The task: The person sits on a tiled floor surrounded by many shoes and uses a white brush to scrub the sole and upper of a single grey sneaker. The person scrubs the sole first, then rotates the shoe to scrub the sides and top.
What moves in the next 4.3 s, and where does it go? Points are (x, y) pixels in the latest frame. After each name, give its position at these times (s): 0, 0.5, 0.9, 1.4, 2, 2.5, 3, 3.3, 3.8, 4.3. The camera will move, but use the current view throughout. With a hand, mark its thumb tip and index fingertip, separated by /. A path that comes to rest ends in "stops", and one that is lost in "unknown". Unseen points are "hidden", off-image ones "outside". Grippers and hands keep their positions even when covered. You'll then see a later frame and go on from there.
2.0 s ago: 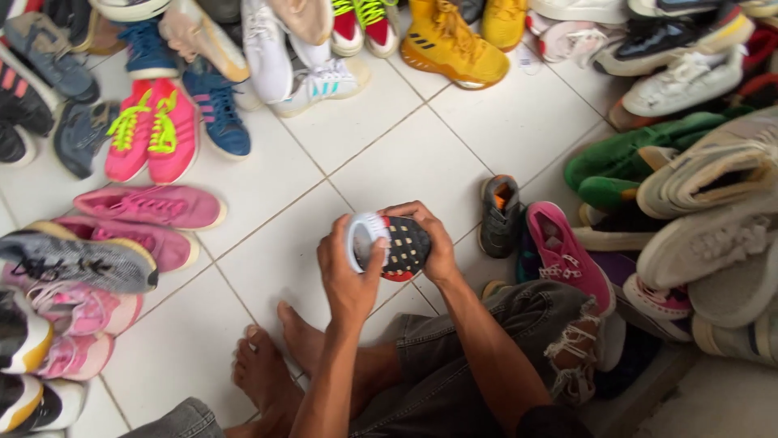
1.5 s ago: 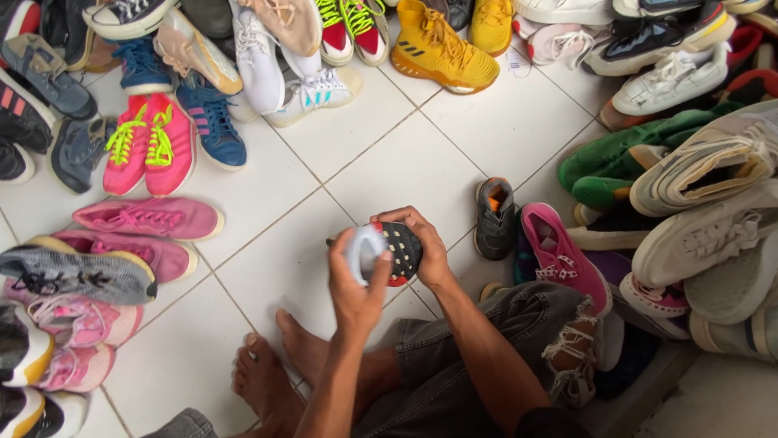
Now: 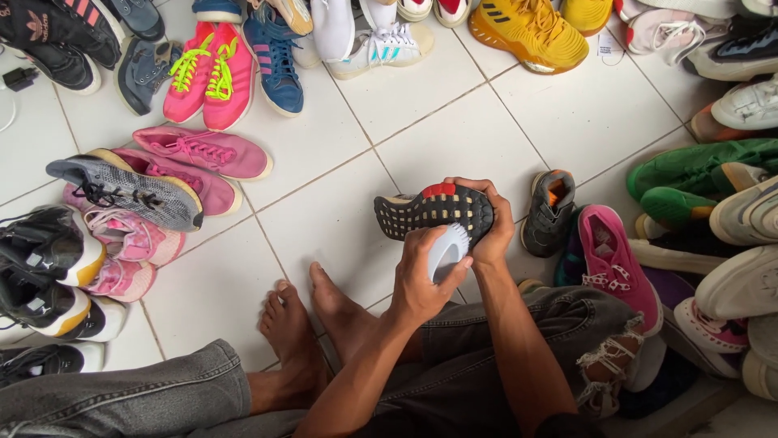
white scrub brush: (447, 251) (424, 239) (435, 234) (441, 231) (435, 232) (438, 231) (404, 219) (436, 229) (422, 231) (397, 234)
grey sneaker with black and red sole: (434, 213) (439, 218) (425, 218) (414, 217) (415, 216) (417, 215) (437, 224) (428, 218) (441, 222) (437, 218)
left hand: (470, 261)/(442, 224) (443, 247)/(413, 213) (457, 248)/(428, 208) (469, 240)/(444, 199) (458, 246)/(433, 204) (462, 242)/(441, 203) (416, 220)/(391, 192) (459, 238)/(434, 195) (437, 238)/(411, 206) (409, 236)/(382, 213)
right hand: (493, 188)/(458, 178) (490, 191)/(455, 182) (476, 200)/(441, 195) (467, 206)/(429, 200) (465, 207)/(429, 201) (469, 206)/(433, 197) (475, 201)/(443, 191) (476, 204)/(442, 195) (486, 196)/(453, 188) (489, 191)/(456, 182)

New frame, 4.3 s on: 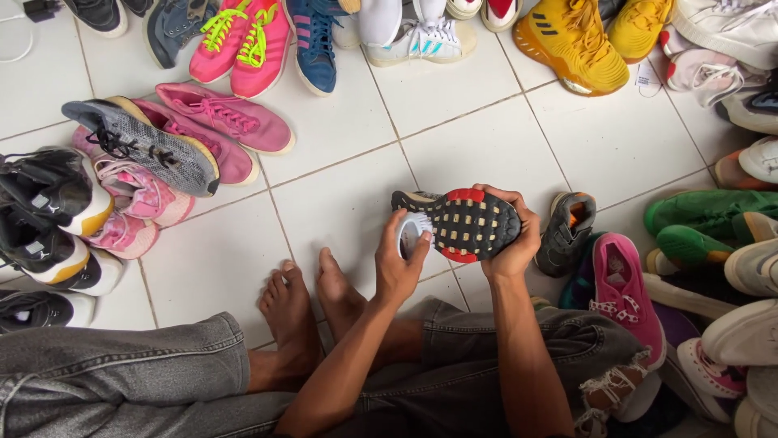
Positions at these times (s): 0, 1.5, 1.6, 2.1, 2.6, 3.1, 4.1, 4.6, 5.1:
white scrub brush: (416, 234) (407, 216) (415, 217) (443, 229) (439, 226) (442, 237) (445, 230) (431, 232) (460, 239)
left hand: (428, 237)/(404, 210) (418, 220)/(402, 186) (431, 223)/(413, 189) (460, 228)/(440, 190) (451, 228)/(428, 195) (457, 239)/(431, 208) (456, 233)/(439, 199) (445, 231)/(425, 200) (480, 251)/(460, 209)
right hand: (520, 205)/(487, 191) (448, 245)/(502, 181) (450, 246)/(482, 192) (495, 235)/(485, 197) (512, 216)/(484, 205) (502, 214)/(481, 205) (507, 212)/(489, 206) stops

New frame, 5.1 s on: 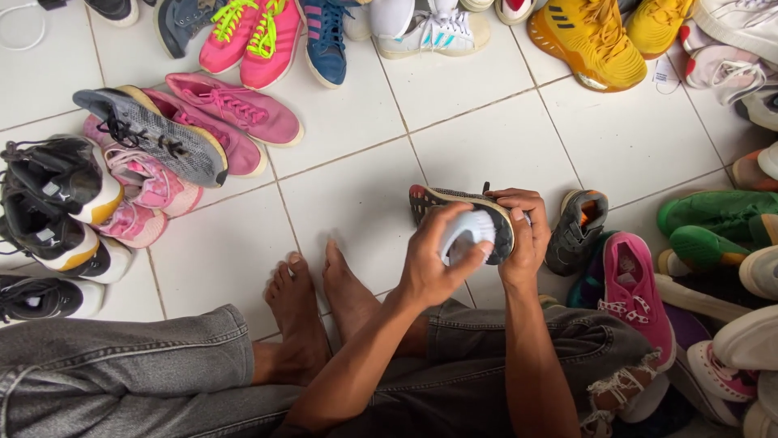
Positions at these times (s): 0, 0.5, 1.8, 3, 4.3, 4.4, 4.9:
white scrub brush: (467, 236) (441, 224) (442, 222) (434, 224) (453, 230) (459, 231) (463, 230)
grey sneaker with black and red sole: (467, 217) (476, 222) (477, 228) (477, 218) stops
left hand: (487, 249)/(468, 206) (454, 227)/(434, 197) (461, 224)/(439, 193) (454, 223)/(432, 198) (468, 232)/(446, 200) (473, 236)/(454, 202) (477, 233)/(456, 199)
right hand: (517, 210)/(498, 204) (523, 206)/(505, 203) (512, 212)/(498, 207) (528, 201)/(514, 197) (534, 203)/(520, 200) (534, 203)/(519, 199) (525, 207)/(508, 202)

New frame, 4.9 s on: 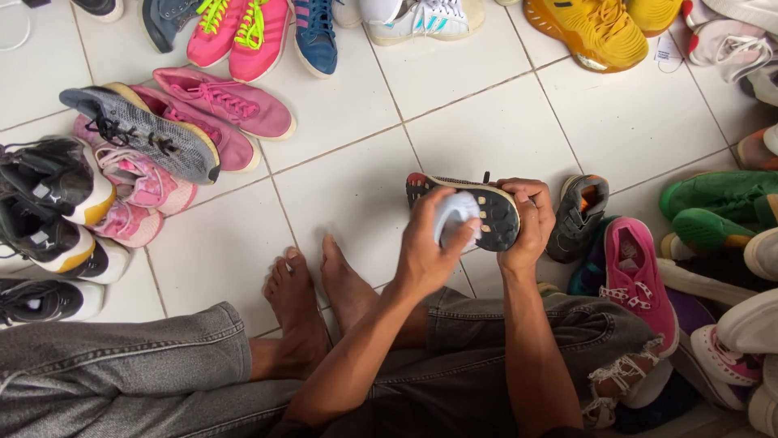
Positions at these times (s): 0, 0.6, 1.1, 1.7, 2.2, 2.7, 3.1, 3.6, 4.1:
white scrub brush: (457, 220) (488, 235) (471, 219) (424, 211) (434, 216) (448, 214) (450, 217) (434, 206) (409, 206)
grey sneaker with black and red sole: (477, 211) (454, 204) (460, 206) (467, 211) (471, 209) (475, 209) (474, 210) (471, 213) (465, 211)
left hand: (470, 223)/(449, 189) (512, 249)/(488, 197) (491, 229)/(463, 184) (445, 215)/(422, 187) (452, 218)/(433, 189) (467, 219)/(449, 184) (474, 221)/(454, 182) (447, 206)/(430, 175) (420, 201)/(399, 180)

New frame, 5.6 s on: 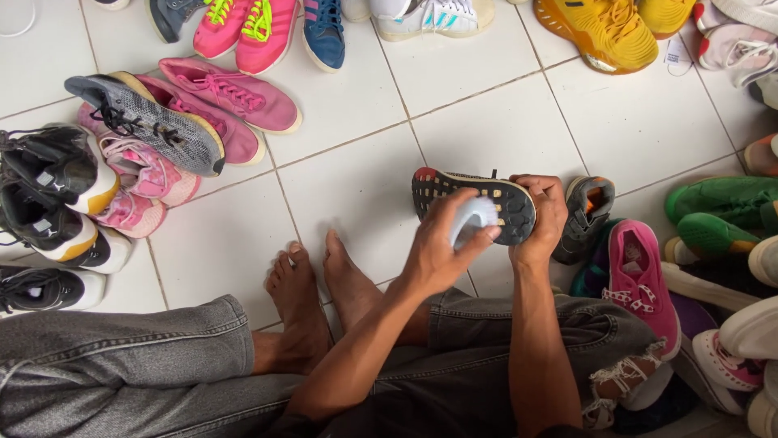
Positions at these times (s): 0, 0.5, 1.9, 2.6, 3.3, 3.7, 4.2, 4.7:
white scrub brush: (473, 221) (447, 210) (470, 218) (442, 208) (488, 223) (491, 225) (433, 196) (407, 186)
grey sneaker with black and red sole: (474, 203) (479, 208) (474, 204) (477, 209) (455, 200) (455, 201) (480, 208) (470, 205)
left hand: (492, 229)/(475, 186) (462, 214)/(440, 182) (489, 231)/(469, 183) (459, 211)/(435, 178) (512, 241)/(497, 190) (513, 241)/(503, 193) (450, 194)/(432, 162) (422, 173)/(396, 165)
right hand: (537, 188)/(522, 183) (534, 189)/(518, 185) (518, 193)/(503, 188) (526, 190)/(510, 187) (518, 195)/(504, 192) (517, 202)/(502, 197) (531, 190)/(517, 187) (529, 193)/(518, 190)

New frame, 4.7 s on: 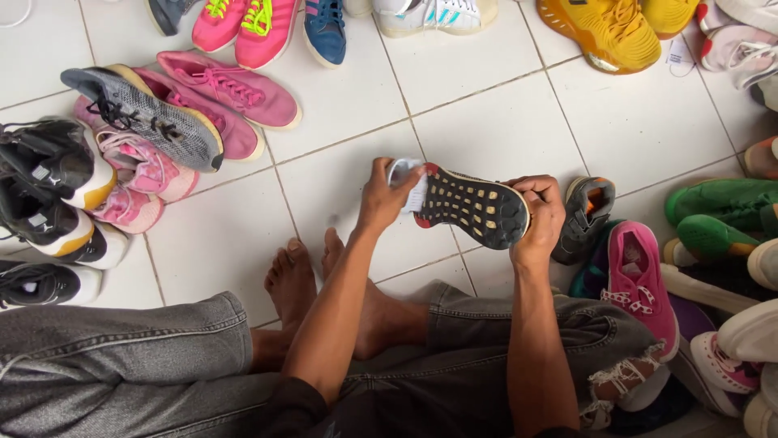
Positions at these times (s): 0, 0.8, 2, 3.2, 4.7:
white scrub brush: (407, 184) (417, 195) (436, 189) (483, 207) (489, 216)
left hand: (423, 171)/(397, 162) (431, 188)/(408, 174) (454, 190)/(430, 162) (503, 227)/(491, 172) (508, 244)/(511, 186)
right hand: (531, 193)/(520, 191) (548, 186)/(524, 180) (534, 190)/(511, 181) (524, 194)/(503, 185) (527, 195)/(506, 186)

